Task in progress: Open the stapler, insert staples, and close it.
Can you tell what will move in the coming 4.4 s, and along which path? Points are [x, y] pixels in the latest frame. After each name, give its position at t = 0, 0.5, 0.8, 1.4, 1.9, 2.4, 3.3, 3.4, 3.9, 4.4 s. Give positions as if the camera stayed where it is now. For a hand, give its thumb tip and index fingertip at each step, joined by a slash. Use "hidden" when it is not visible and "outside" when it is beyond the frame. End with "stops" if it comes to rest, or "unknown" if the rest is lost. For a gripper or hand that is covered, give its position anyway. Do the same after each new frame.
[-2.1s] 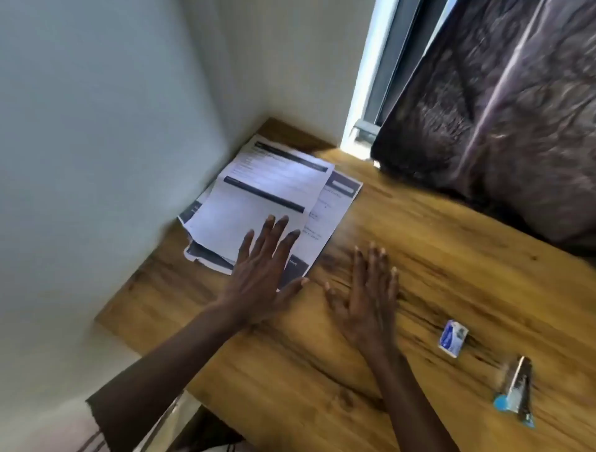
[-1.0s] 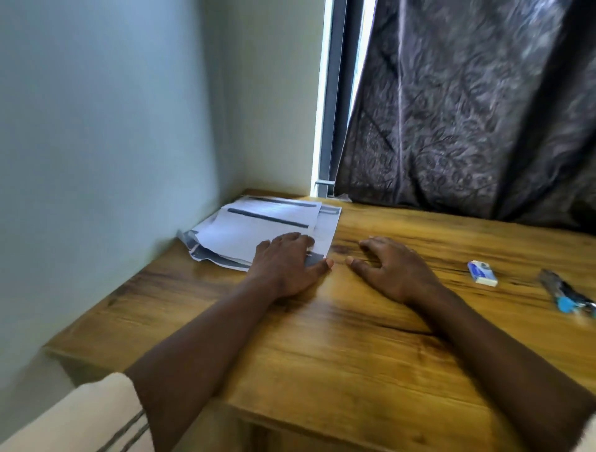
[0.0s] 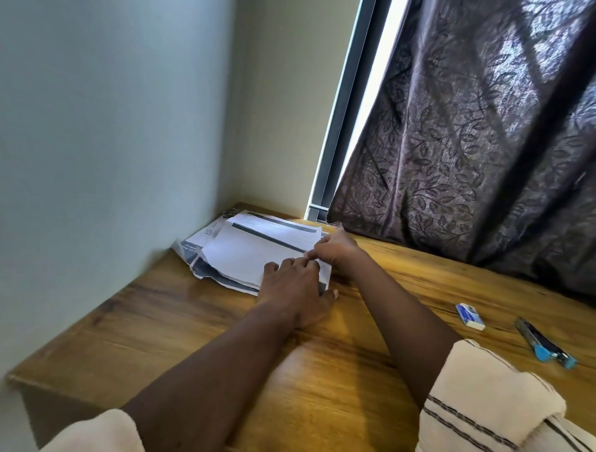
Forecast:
metal stapler with blue tips: [544, 343] [544, 343] [544, 343] [523, 319] [401, 278] [386, 282] [382, 282] [383, 282] [385, 284] [377, 293]
left hand: [335, 288]/[317, 265] [338, 289]/[321, 266] [367, 303]/[349, 277] [378, 328]/[370, 295] [373, 304]/[373, 259] [370, 285]/[381, 265] [380, 294]/[381, 284] [381, 291]/[381, 283] [380, 294]/[379, 290] [373, 281]/[373, 280]
right hand: [304, 256]/[315, 251] [328, 256]/[324, 253] [402, 272]/[403, 275] [516, 321]/[520, 320] [397, 275]/[403, 268] [377, 282]/[382, 280] [391, 279]/[386, 280] [393, 277]/[385, 279] [394, 275]/[383, 278] [391, 279]/[388, 285]

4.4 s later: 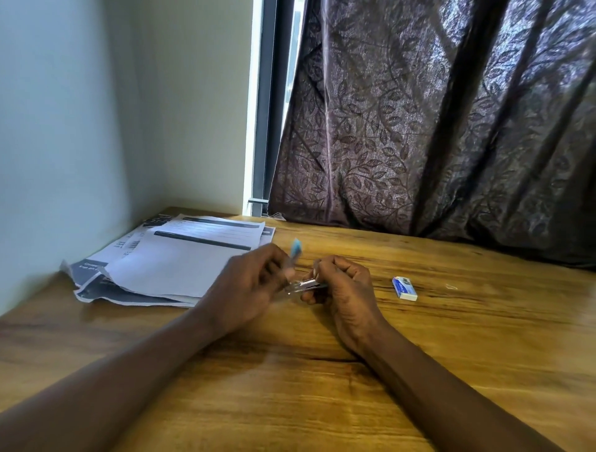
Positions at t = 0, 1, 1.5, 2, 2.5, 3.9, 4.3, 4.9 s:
metal stapler with blue tips: [296, 281] [293, 263] [273, 298] [256, 310] [260, 315] [300, 305] [308, 304] [313, 322]
left hand: [292, 269]/[291, 268] [273, 264]/[281, 249] [297, 251]/[307, 275] [293, 260]/[298, 288] [283, 281]/[302, 287] [295, 294]/[312, 284] [299, 297]/[312, 295] [306, 314]/[308, 311]
right hand: [312, 265]/[308, 271] [336, 246]/[341, 234] [317, 258]/[310, 244] [305, 261]/[296, 278] [297, 266]/[298, 284] [318, 254]/[313, 265] [319, 255]/[314, 268] [308, 261]/[309, 279]

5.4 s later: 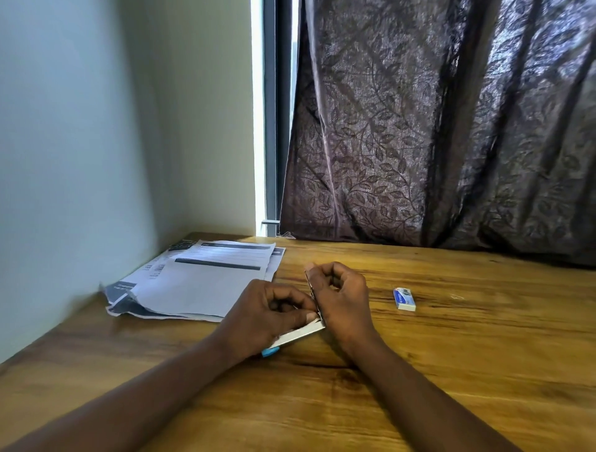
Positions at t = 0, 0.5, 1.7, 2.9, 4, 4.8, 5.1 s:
metal stapler with blue tips: [314, 322] [321, 324] [337, 314] [366, 329] stops
small blue and white staple box: [404, 299] [404, 299] [404, 299] hidden [327, 268] [337, 266] [339, 267]
left hand: [312, 314]/[317, 309] [325, 315]/[326, 315] [312, 292]/[307, 299] [330, 308]/[334, 281] [309, 270]/[314, 248] [305, 265]/[312, 253] [300, 266]/[311, 253]
right hand: [309, 263]/[310, 284] [314, 260]/[310, 287] [342, 257]/[332, 275] [379, 280]/[409, 288] [337, 277]/[328, 259] [342, 270]/[337, 256] [344, 258]/[337, 257]

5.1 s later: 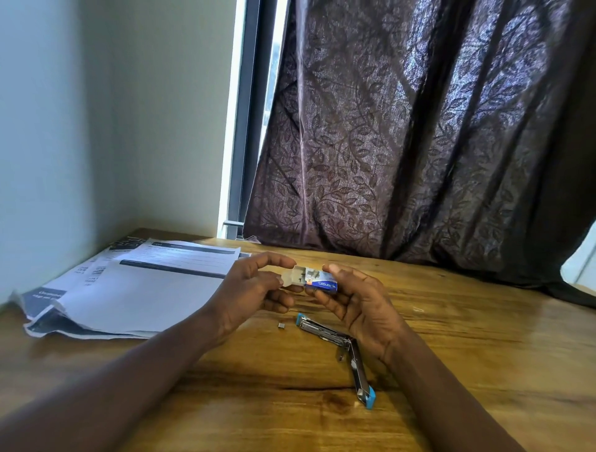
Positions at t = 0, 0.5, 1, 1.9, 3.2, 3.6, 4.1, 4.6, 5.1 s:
small blue and white staple box: [319, 280] [316, 286] [311, 294] [313, 297] [328, 294] [329, 293] [327, 294] [315, 292] [308, 294]
short dull staple strip: [281, 325] [281, 325] [281, 325] [281, 325] [281, 325] [281, 325] [281, 324] [288, 279] hidden
left hand: [280, 277]/[292, 264] [297, 287]/[305, 278] [296, 298]/[299, 292] [294, 292]/[298, 289] [278, 303]/[281, 299] [284, 301]/[289, 296] [285, 321]/[288, 321] [289, 277]/[290, 277] [289, 275]/[290, 275]
right hand: [330, 271]/[320, 269] [324, 279]/[321, 273] [321, 285]/[314, 278] [321, 288]/[314, 285] [334, 288]/[328, 285] [335, 286]/[330, 284] [332, 287]/[327, 285] [320, 290]/[317, 284] [311, 297]/[305, 283]

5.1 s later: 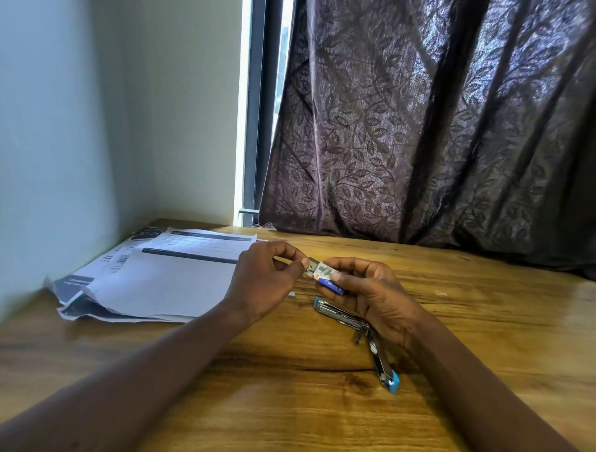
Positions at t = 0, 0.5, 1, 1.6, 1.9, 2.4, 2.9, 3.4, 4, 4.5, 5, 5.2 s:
metal stapler with blue tips: [367, 330] [367, 330] [367, 330] [367, 330] [367, 330] [367, 330] [367, 330] [367, 330] [368, 335] [347, 309] [325, 306] [321, 309]
small blue and white staple box: [327, 277] [323, 280] [327, 277] [326, 273] [324, 274] [323, 262] [346, 265] [364, 287] hidden hidden hidden hidden
shiny silver staple strip: [292, 294] [292, 294] [292, 294] [292, 294] [292, 294] [292, 294] hidden hidden hidden hidden [312, 261] [316, 267]
left hand: [307, 259]/[308, 259] [305, 271]/[300, 258] [305, 268]/[309, 259] [307, 267]/[310, 259] [310, 274]/[309, 262] [309, 263]/[311, 253] [313, 282]/[311, 263] [299, 296]/[309, 277] [296, 295]/[301, 281] [292, 295]/[297, 289] [309, 267]/[312, 257] [310, 273]/[317, 261]
right hand: [330, 280]/[323, 267] [327, 283]/[319, 268] [331, 277]/[325, 266] [332, 275]/[330, 265] [330, 275]/[331, 265] [332, 271]/[330, 251] [339, 276]/[351, 267] [358, 291]/[375, 284] [327, 310]/[341, 304] [330, 277]/[334, 283] [321, 292]/[328, 254] [315, 300]/[326, 250]

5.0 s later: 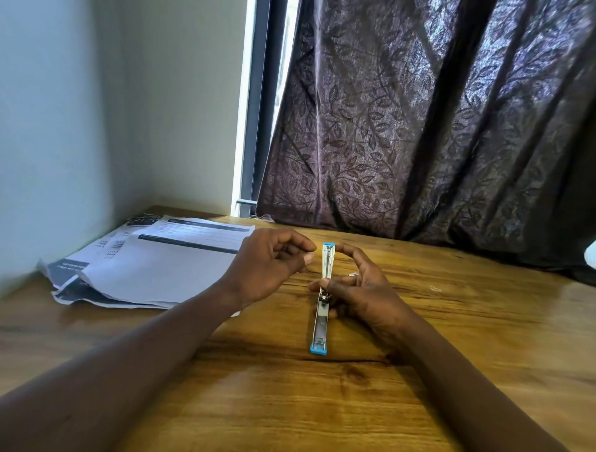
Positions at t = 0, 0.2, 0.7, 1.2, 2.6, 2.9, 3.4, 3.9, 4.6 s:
metal stapler with blue tips: [324, 298] [320, 301] [314, 303] [313, 305] [316, 308] [309, 305] [316, 303] [317, 289] [324, 260]
shiny silver staple strip: [313, 253] [317, 258] [318, 265] hidden hidden hidden hidden hidden hidden
left hand: [309, 258]/[312, 248] [310, 264]/[317, 253] [314, 268]/[320, 260] [316, 272]/[322, 267] [306, 251]/[308, 242] [299, 246]/[297, 240] [301, 247]/[300, 239] [310, 257]/[303, 239] [313, 253]/[316, 233]
right hand: [320, 284]/[328, 247] [315, 291]/[326, 242] [310, 292]/[315, 257] [310, 291]/[315, 258] [315, 287]/[306, 246] [301, 298]/[298, 255] [308, 279]/[302, 262] [312, 283]/[306, 262] [323, 272]/[332, 245]

